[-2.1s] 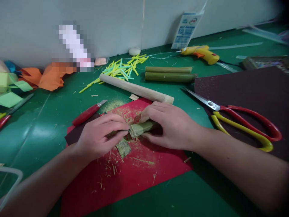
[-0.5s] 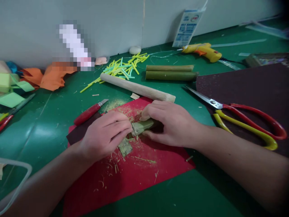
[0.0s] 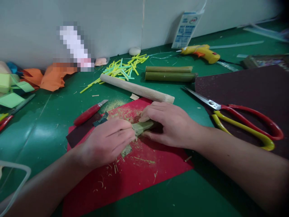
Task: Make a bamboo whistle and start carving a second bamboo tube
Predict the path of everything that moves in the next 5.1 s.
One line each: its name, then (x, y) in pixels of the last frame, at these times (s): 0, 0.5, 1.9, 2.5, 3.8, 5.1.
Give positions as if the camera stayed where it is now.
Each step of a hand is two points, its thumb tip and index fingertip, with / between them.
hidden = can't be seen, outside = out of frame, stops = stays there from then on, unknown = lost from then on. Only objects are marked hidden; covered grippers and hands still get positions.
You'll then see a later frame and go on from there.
left hand: (132, 133)/(136, 135) (130, 130)/(134, 131) (126, 125)/(131, 125) (125, 124)/(132, 123) (127, 129)/(133, 128) (127, 130)/(134, 133)

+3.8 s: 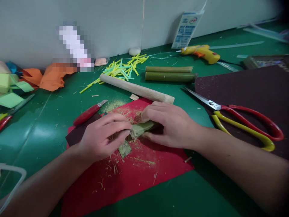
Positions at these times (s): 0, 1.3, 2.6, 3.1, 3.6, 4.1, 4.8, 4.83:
short green bamboo tube: (145, 127) (145, 127) (145, 129) (144, 134) (145, 136) stops
left hand: (127, 130)/(133, 129) (127, 131)/(134, 134) (125, 131)/(132, 131) (128, 136)/(134, 137) (129, 142)/(136, 142) (131, 144)/(137, 145) stops
right hand: (145, 133)/(145, 125) (145, 133)/(145, 125) (146, 134)/(142, 126) (141, 144)/(141, 132) (142, 145)/(140, 133) (144, 147)/(142, 136) stops

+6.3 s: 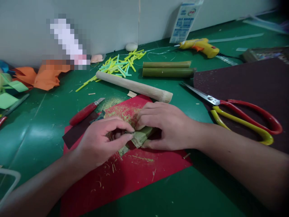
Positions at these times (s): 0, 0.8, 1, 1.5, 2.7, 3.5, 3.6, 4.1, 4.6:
short green bamboo tube: (144, 134) (140, 130) (140, 130) (138, 127) stops
small folded sandpaper piece: (133, 134) (125, 132) (126, 131) (125, 124) (124, 126) hidden hidden hidden hidden
left hand: (131, 135)/(133, 133) (127, 133)/(125, 133) (126, 132)/(123, 132) (126, 124)/(122, 125) (126, 126)/(124, 127) (126, 124)/(124, 125) stops
right hand: (142, 143)/(139, 131) (136, 136)/(142, 129) (136, 132)/(141, 128) (136, 130)/(139, 127) (135, 130)/(139, 126) stops

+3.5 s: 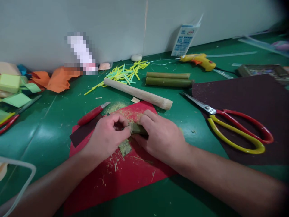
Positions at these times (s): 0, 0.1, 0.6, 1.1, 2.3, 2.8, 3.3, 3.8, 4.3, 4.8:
small folded sandpaper piece: hidden hidden hidden hidden (127, 120) (129, 122) (125, 124) (128, 126) (129, 129) (131, 124)
left hand: (129, 127)/(128, 128) (130, 126)/(128, 127) (129, 124)/(128, 125) (130, 125)/(128, 126) (126, 120)/(124, 120) (125, 122)/(127, 120) (125, 125)/(123, 121) (131, 127)/(127, 123) (132, 130)/(127, 129) (131, 125)/(127, 127)
right hand: (137, 132)/(141, 128) (137, 132)/(141, 128) (137, 132)/(141, 129) (136, 132)/(141, 129) (141, 136)/(146, 128) (145, 133)/(146, 126) (141, 137)/(145, 130) (144, 133)/(143, 128) (144, 133)/(143, 127) (142, 131)/(145, 128)

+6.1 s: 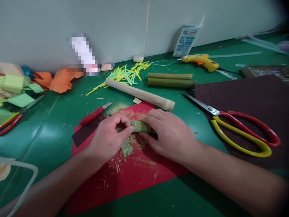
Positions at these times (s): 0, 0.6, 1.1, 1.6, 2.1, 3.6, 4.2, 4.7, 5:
short green bamboo tube: (144, 127) (144, 125) (144, 127) (144, 127) (145, 128) (144, 129) (147, 130) stops
small folded sandpaper piece: (132, 125) hidden hidden hidden hidden (128, 120) (134, 128) (136, 132) hidden
left hand: (133, 126)/(130, 128) (135, 123)/(130, 126) (135, 120)/(131, 124) (135, 120)/(130, 124) (135, 121)/(130, 124) (127, 120)/(129, 118) (131, 129)/(134, 127) (134, 133)/(137, 133) (136, 132)/(139, 135)
right hand: (144, 132)/(147, 128) (144, 130)/(147, 127) (144, 131)/(147, 128) (144, 132)/(147, 127) (144, 132)/(146, 128) (145, 134)/(143, 126) (146, 136)/(143, 127) (145, 138)/(143, 128) (146, 138)/(143, 128)

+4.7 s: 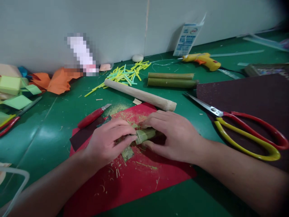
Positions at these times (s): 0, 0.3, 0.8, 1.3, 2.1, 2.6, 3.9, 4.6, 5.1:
short green bamboo tube: (148, 134) (147, 134) (147, 134) (148, 134) (147, 135) (147, 134) (149, 145) (149, 148) (148, 148)
small folded sandpaper piece: (135, 135) hidden hidden hidden (136, 134) (134, 135) (139, 146) (143, 153) (137, 150)
left hand: (134, 135)/(136, 136) (136, 135)/(139, 138) (136, 137)/(141, 140) (137, 138)/(141, 140) (135, 135)/(135, 134) (130, 133)/(137, 135) (136, 144)/(140, 148) (139, 149)/(142, 154) (138, 148)/(142, 153)
right hand: (146, 141)/(143, 130) (146, 141)/(143, 130) (145, 141)/(143, 131) (143, 141)/(143, 131) (143, 143)/(142, 131) (143, 143)/(141, 131) (147, 157)/(145, 142) (147, 160)/(144, 145) (146, 160)/(144, 145)

